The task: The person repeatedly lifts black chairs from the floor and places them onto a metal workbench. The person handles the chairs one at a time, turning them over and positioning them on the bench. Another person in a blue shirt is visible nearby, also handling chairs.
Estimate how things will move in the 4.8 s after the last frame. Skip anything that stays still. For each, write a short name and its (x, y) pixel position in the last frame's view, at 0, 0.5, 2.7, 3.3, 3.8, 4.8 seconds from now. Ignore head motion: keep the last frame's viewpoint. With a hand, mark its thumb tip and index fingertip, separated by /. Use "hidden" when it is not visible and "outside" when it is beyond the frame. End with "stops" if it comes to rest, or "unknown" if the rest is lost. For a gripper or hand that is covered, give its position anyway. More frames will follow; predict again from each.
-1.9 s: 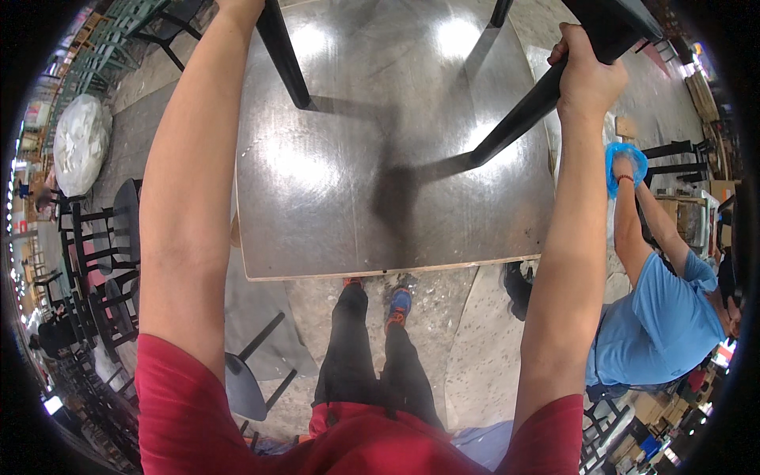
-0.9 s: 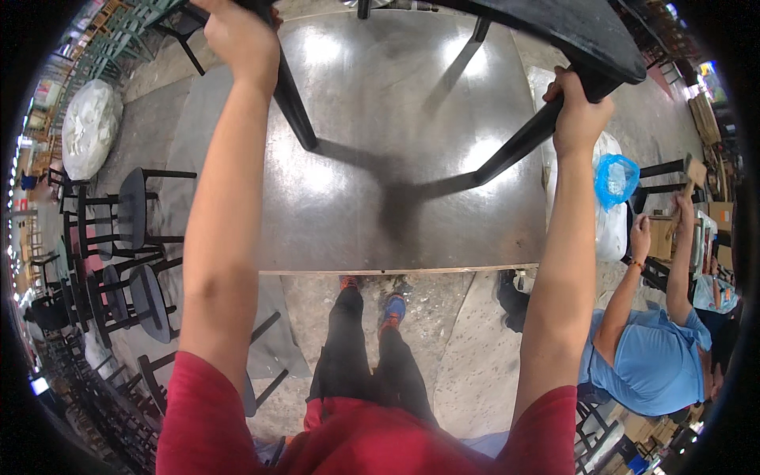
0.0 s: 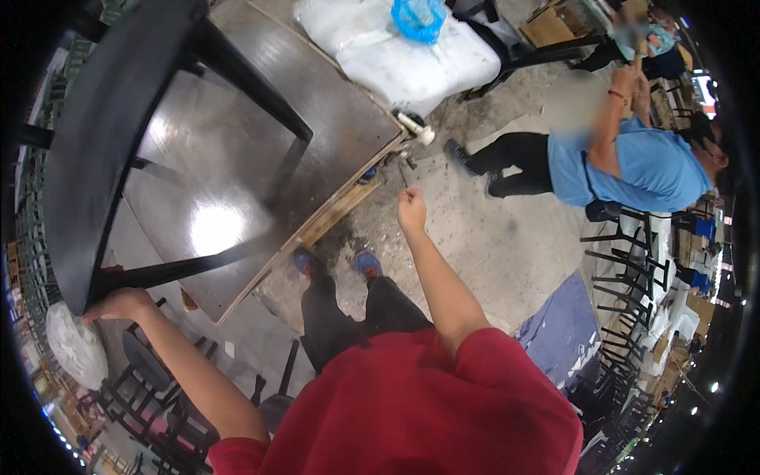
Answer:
black wooden chair: (113, 137) (83, 150) (117, 138) (99, 138) (100, 142) (112, 177)
small thin metal hand tool: (404, 176) (401, 163) hidden (207, 15) (204, 9) hidden
left hand: (91, 332)/(92, 273) (82, 355)/(78, 302) (75, 297)/(88, 267) (77, 308)/(104, 306) (81, 309)/(85, 299) (71, 304)/(91, 314)
right hand: (402, 189)/(405, 189) (410, 162)/(408, 165) outside/(275, 7) (193, 14)/(212, 48) (190, 14)/(209, 51) outside/(199, 17)

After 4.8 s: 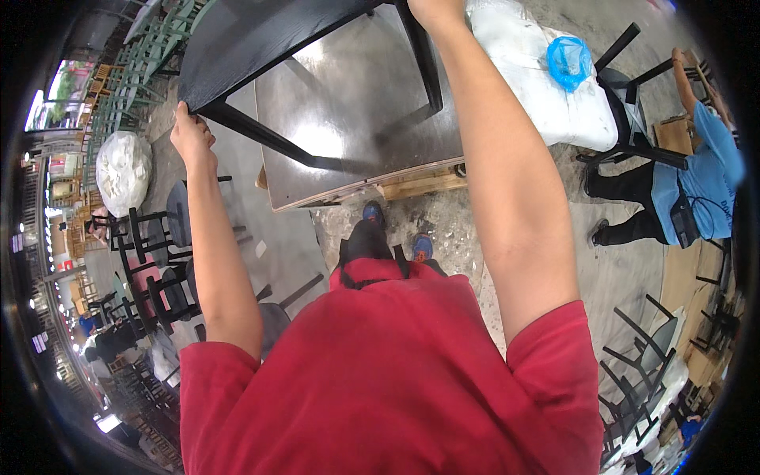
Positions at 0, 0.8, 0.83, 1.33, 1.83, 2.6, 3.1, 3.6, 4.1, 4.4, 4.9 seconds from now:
black wooden chair: (291, 36) (297, 32) (300, 28) (302, 26) (301, 24) (282, 27) (295, 11) (299, 11) (306, 6) (297, 9) (290, 8)
left hand: (182, 100)/(194, 117) (185, 96)/(197, 111) (185, 94)/(197, 110) (188, 92)/(196, 109) (188, 91)/(198, 109) (191, 87)/(205, 103) (188, 92)/(199, 110) (194, 90)/(206, 107) (197, 87)/(209, 102) (192, 89)/(205, 103) (191, 89)/(205, 101)

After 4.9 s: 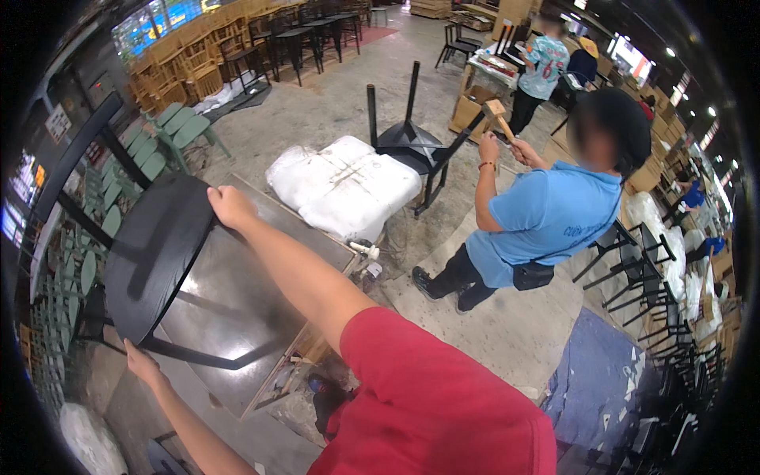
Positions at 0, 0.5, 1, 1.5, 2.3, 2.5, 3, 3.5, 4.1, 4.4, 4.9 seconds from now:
black wooden chair: (160, 253) (161, 253) (169, 237) (165, 252) (169, 245) (166, 249) (165, 241) stops
left hand: (126, 338)/(140, 346) (130, 337)/(145, 348) (131, 328)/(139, 327) (126, 346)/(147, 357) (132, 334)/(149, 346) (130, 333)/(145, 344) (341, 459)/(336, 461) (333, 459)/(336, 458) outside outside (315, 471)/(321, 470)
right hand: (213, 188)/(219, 198) (217, 187)/(224, 196) (223, 181)/(236, 191) (221, 179)/(229, 189) (237, 179)/(242, 202) (260, 242)/(266, 261) (355, 383)/(362, 383) (414, 387)/(425, 381) (367, 426)/(376, 421) stops

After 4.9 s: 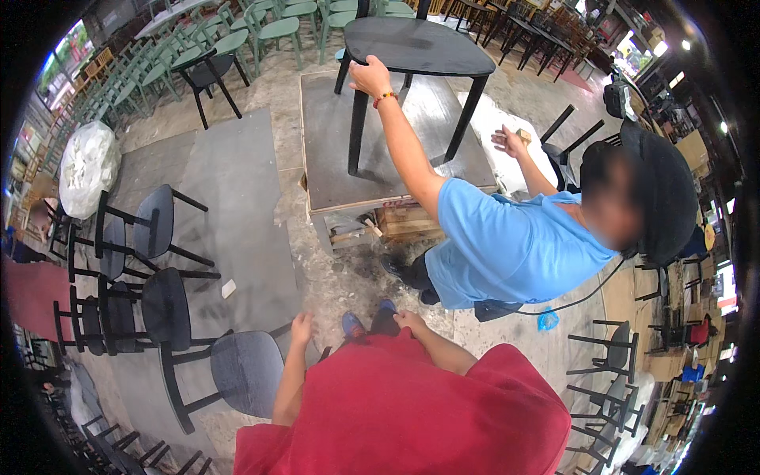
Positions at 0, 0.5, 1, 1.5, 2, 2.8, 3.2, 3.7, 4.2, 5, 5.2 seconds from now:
left hand: (310, 313)/(313, 318) (308, 375)/(307, 379) (314, 329)/(315, 333) (313, 352)/(311, 356) (311, 345)/(311, 349) (316, 348)/(315, 353) (317, 341)/(319, 351) (312, 346)/(311, 352) (313, 353)/(313, 356) stops

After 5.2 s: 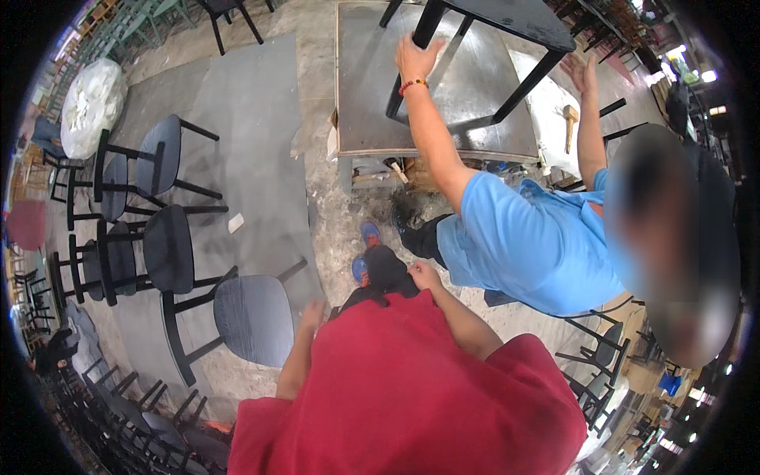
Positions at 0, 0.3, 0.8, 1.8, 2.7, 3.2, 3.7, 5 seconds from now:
left hand: (324, 302)/(323, 308) (318, 295)/(314, 299) (274, 183)/(275, 192) (347, 106)/(350, 97) (349, 124)/(355, 107) unknown
right hand: (408, 265)/(413, 269) (398, 243)/(401, 251) (373, 191)/(373, 200) (357, 151)/(368, 162) stops

